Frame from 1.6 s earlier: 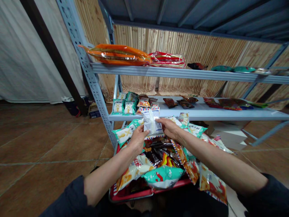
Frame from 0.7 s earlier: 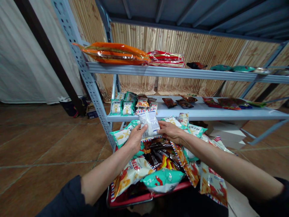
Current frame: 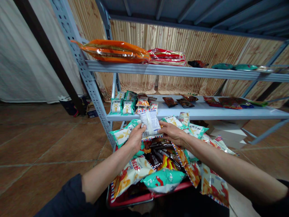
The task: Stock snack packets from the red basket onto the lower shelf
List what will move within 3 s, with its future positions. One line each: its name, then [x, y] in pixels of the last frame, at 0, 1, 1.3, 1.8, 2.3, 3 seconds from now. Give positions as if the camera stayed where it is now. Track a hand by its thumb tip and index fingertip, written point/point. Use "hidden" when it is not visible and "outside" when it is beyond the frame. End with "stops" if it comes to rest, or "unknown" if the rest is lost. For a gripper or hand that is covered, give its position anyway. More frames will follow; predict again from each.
white and orange snack packet with striped edges: [150, 124] [151, 124] [151, 124] [148, 124] [154, 119] [148, 121]
right hand: [158, 133]/[154, 124] [158, 130]/[156, 125] [158, 130]/[156, 123] [150, 139]/[153, 120] [163, 120]/[158, 122] [157, 125]/[157, 123]

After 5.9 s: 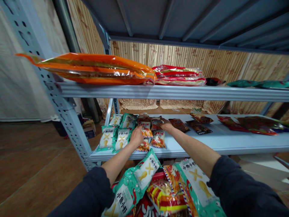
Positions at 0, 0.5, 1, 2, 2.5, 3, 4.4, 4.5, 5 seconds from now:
teal and white snack packet: outside outside outside outside outside outside [167, 195] [167, 193] [161, 190]
left hand: [139, 134]/[144, 126] [148, 136]/[152, 132] outside [130, 183]/[128, 170] [133, 197]/[137, 189] [139, 205]/[145, 200] outside/[163, 208] outside/[162, 206] outside/[153, 199]

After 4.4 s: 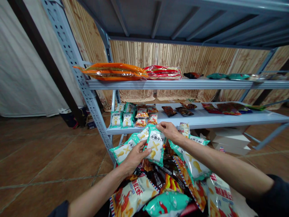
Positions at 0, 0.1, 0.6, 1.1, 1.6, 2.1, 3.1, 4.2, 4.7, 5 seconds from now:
teal and white snack packet: [156, 145] [156, 145] [152, 143] [151, 143] [150, 140] [150, 136] [147, 133] stops
left hand: [153, 149]/[151, 139] [152, 149]/[150, 139] [149, 147]/[147, 138] [150, 148]/[149, 139] [148, 146]/[148, 137] [147, 141]/[147, 134] [148, 136]/[147, 132] [150, 136]/[149, 134] [151, 136]/[150, 132] [152, 137]/[150, 133]
right hand: [157, 126]/[159, 131] [156, 126]/[159, 131] [158, 127]/[160, 130] [157, 125]/[159, 129] [158, 126]/[157, 129] [156, 131]/[154, 131] [155, 141]/[155, 137] [158, 138]/[161, 140] [161, 139]/[165, 141] [163, 141]/[168, 143]

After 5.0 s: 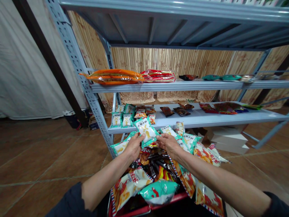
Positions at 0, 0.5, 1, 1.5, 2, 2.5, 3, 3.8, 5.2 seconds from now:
right hand: [156, 136]/[161, 138] [156, 136]/[158, 134] [157, 134]/[155, 130] [155, 137]/[150, 132] [147, 147]/[143, 146] [150, 121]/[150, 122] [152, 122]/[154, 124] [152, 123]/[154, 125] [149, 128]/[150, 131]

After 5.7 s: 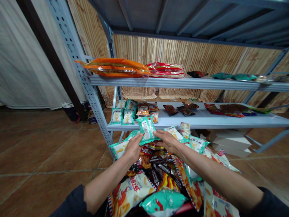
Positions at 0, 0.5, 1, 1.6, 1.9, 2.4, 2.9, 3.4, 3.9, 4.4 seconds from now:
teal and white snack packet: [147, 130] [148, 130] [149, 131] [148, 132] [149, 134] [148, 133] [149, 129] [153, 129] [150, 131] [150, 132]
right hand: [153, 132]/[153, 133] [154, 132]/[153, 133] [155, 134]/[155, 133] [154, 134]/[153, 134] [154, 132]/[153, 131] [156, 135]/[155, 132] [149, 140]/[150, 130] [154, 135]/[154, 131] [155, 131]/[152, 133] [154, 131]/[152, 134]

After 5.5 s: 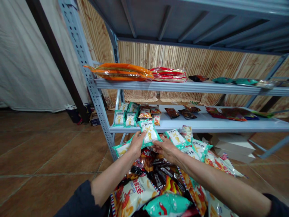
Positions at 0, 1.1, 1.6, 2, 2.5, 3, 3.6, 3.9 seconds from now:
teal and white snack packet: [149, 132] [138, 115] [131, 102] [131, 104] [131, 107] stops
left hand: [147, 130]/[146, 132] [136, 118]/[134, 117] [130, 105]/[127, 102] unknown
right hand: [152, 141]/[153, 139] [139, 117]/[139, 117] [133, 107]/[136, 103] [134, 108]/[135, 104] [134, 111]/[135, 107] stops

